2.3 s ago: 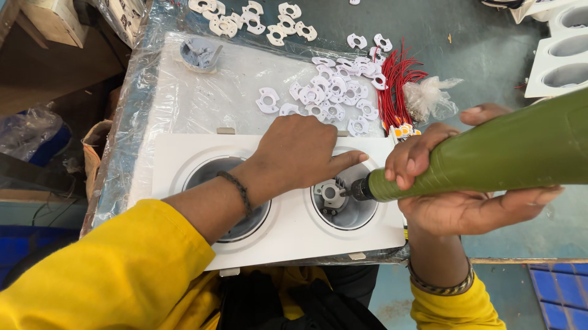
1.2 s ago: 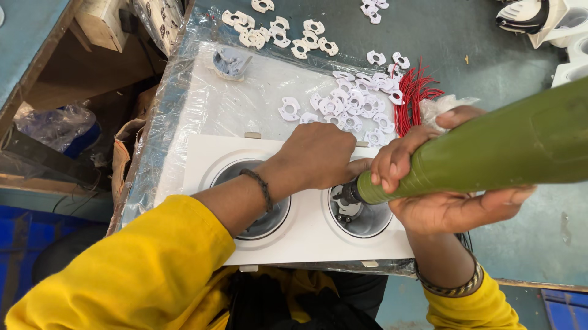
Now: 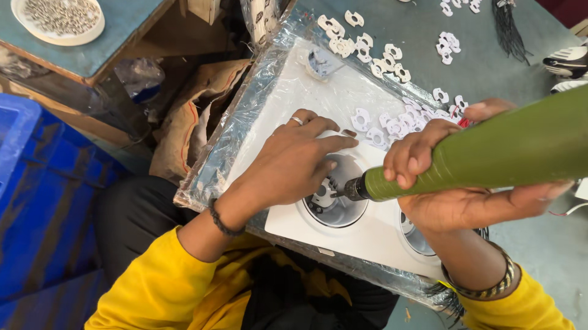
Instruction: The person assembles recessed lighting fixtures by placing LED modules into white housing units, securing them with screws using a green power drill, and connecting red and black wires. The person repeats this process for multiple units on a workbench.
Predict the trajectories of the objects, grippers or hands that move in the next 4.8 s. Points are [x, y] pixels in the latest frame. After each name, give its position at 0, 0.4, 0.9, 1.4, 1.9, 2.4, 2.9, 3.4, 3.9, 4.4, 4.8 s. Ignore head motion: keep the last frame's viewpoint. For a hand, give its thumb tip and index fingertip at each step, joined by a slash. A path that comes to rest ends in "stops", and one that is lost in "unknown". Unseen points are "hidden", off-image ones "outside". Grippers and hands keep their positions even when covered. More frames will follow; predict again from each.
green power screwdriver: [482, 154] [472, 161] [466, 129] [441, 134] [446, 140] [527, 120] [534, 125] [541, 116] outside outside outside
cream plastic LED holder: [322, 194] [322, 194] [322, 194] [322, 194] [322, 194] [322, 194] [334, 201] [342, 205] [422, 148] hidden hidden
left hand: [328, 168]/[354, 142] [329, 167]/[352, 144] [324, 153]/[337, 138] [314, 148]/[339, 139] [316, 151]/[340, 141] [323, 177]/[315, 182] [336, 178]/[318, 181] [341, 190]/[326, 185] [405, 150]/[403, 134] [422, 192]/[418, 190] [399, 137]/[419, 144]
right hand: [575, 195]/[463, 132] [576, 211]/[466, 133] [583, 173]/[459, 96] [517, 175]/[426, 94] [509, 188]/[427, 98] outside/[543, 73] outside/[545, 74] outside/[552, 68] outside outside outside

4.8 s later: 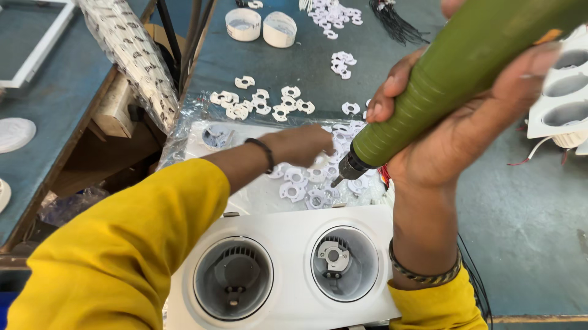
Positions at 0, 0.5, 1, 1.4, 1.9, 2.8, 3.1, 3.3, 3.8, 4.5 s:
green power screwdriver: [450, 72] [447, 49] [430, 55] [422, 53] [391, 77] [520, 161] [508, 192] [501, 202] [492, 217] [487, 224]
left hand: [314, 159]/[335, 157] [338, 188]/[341, 187] [329, 185]/[331, 177] [288, 140]/[305, 130] [335, 252]/[332, 250] [332, 241]/[331, 241] [343, 241]/[339, 241] [340, 240]/[342, 244] [333, 245]/[340, 242] [341, 237]/[341, 240]
right hand: [555, 91]/[471, 29] [534, 70]/[432, 16] [509, 70]/[420, 31] [503, 50]/[419, 14] [454, 45]/[408, 53] outside/[510, 139] outside/[503, 170] outside/[487, 186] [562, 285]/[464, 198] [541, 287]/[452, 204]

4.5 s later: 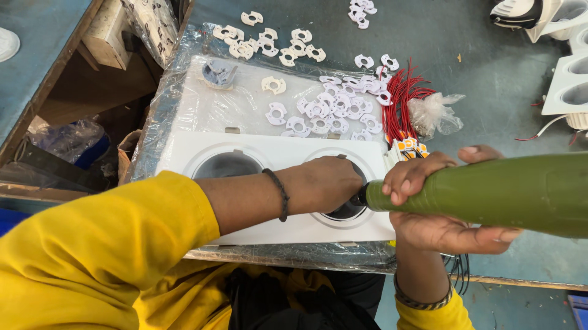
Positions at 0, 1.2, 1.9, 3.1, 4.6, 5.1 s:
green power screwdriver: [487, 191] [505, 150] [506, 151] outside stops
white twin-socket light housing: [285, 190] [285, 190] [285, 190] [271, 197] [277, 208] [277, 208]
cream plastic LED holder: hidden hidden [357, 133] [291, 96] stops
LED chip with red and black wires: hidden hidden hidden hidden [295, 157] [333, 233]
left hand: [341, 193]/[341, 196] [341, 127]/[343, 124] [345, 137]/[347, 132] [253, 183]/[268, 135] [291, 160]/[281, 156] [319, 230]/[312, 224]
right hand: [531, 244]/[460, 163] [567, 192]/[470, 133] [547, 201]/[459, 139] [418, 128]/[417, 134] [353, 135]/[366, 128] [381, 155]/[373, 145]

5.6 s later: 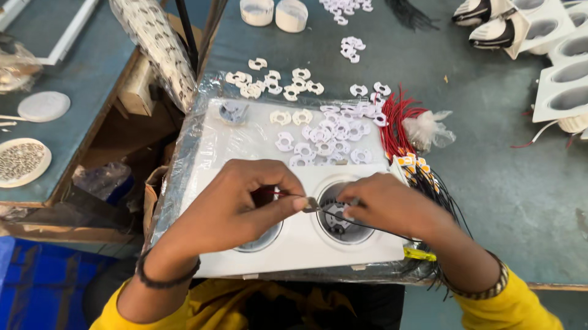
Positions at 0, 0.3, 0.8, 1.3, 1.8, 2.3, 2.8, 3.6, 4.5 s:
LED chip with red and black wires: [311, 204] [250, 246] [257, 260] [274, 271] [235, 236] [221, 221] [219, 212] [230, 108] [185, 118]
white plastic LED holder: [338, 218] [328, 220] [307, 224] [275, 231] [233, 228] [220, 223] [220, 207] [228, 106] [182, 115]
left hand: [301, 208]/[297, 206] [255, 248]/[247, 246] [249, 266]/[246, 266] [263, 276]/[260, 270] [229, 241]/[216, 246] [214, 224]/[211, 221] [209, 221]/[204, 219] [214, 113]/[215, 113] [177, 121]/[184, 129]
right hand: [347, 209]/[343, 198] [337, 221]/[333, 209] [339, 220]/[335, 204] [290, 231]/[260, 217] [227, 219]/[216, 208] [215, 206]/[207, 192] [224, 216]/[218, 199] [231, 109]/[228, 100] [225, 108]/[222, 80]

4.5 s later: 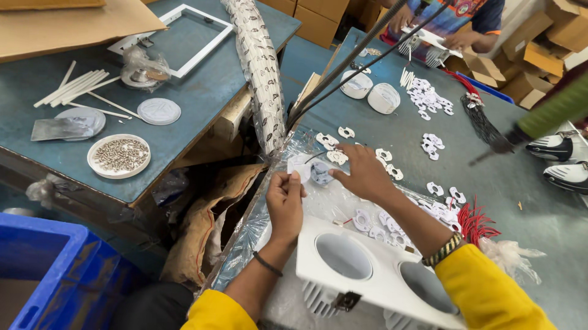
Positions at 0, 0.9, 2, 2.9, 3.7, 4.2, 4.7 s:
LED chip with red and black wires: [299, 171] [310, 188] [279, 158] [294, 165] [308, 170] stops
white plastic LED holder: [299, 169] [309, 186] [279, 157] [294, 163] [305, 168] stops
thin paste applicator stick: hidden hidden [333, 181] [336, 162] [321, 168] stops
left hand: [291, 172]/[293, 180] [304, 193]/[305, 199] [276, 160]/[280, 169] [291, 168]/[294, 171] [304, 176]/[308, 180] stops
right hand: [332, 172]/[339, 146] [342, 187]/[337, 167] [340, 179]/[342, 177] [347, 161]/[344, 157] [331, 166]/[326, 162] [329, 173]/[325, 166] [330, 172]/[326, 163]

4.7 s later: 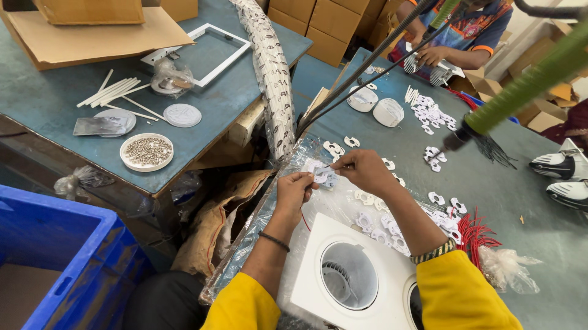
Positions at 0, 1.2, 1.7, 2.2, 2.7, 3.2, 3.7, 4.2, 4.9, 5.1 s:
white twin-socket light housing: [391, 289] [385, 295] [393, 305] stops
LED chip with red and black wires: [318, 171] [328, 167] [366, 256] [370, 273] [365, 290] [349, 287] hidden hidden [344, 280] [347, 281]
white plastic LED holder: [316, 170] [328, 167] [368, 255] [371, 271] [366, 292] [352, 290] hidden hidden [347, 283] [350, 283]
thin paste applicator stick: [329, 166] hidden hidden [363, 184] stops
left hand: [312, 175]/[316, 177] [328, 176]/[330, 178] [354, 256]/[352, 250] [363, 276]/[362, 268] [350, 298]/[353, 292] outside/[313, 301] outside/[341, 293] outside/[334, 294] outside/[332, 299] outside/[337, 298]
right hand: [337, 173]/[333, 165] [364, 260]/[363, 238] [387, 297]/[384, 274] [382, 282]/[372, 271] [388, 293]/[371, 287] [370, 295]/[358, 289] [372, 295]/[376, 288] [367, 295]/[364, 285] [466, 298]/[441, 280] [447, 313]/[426, 291]

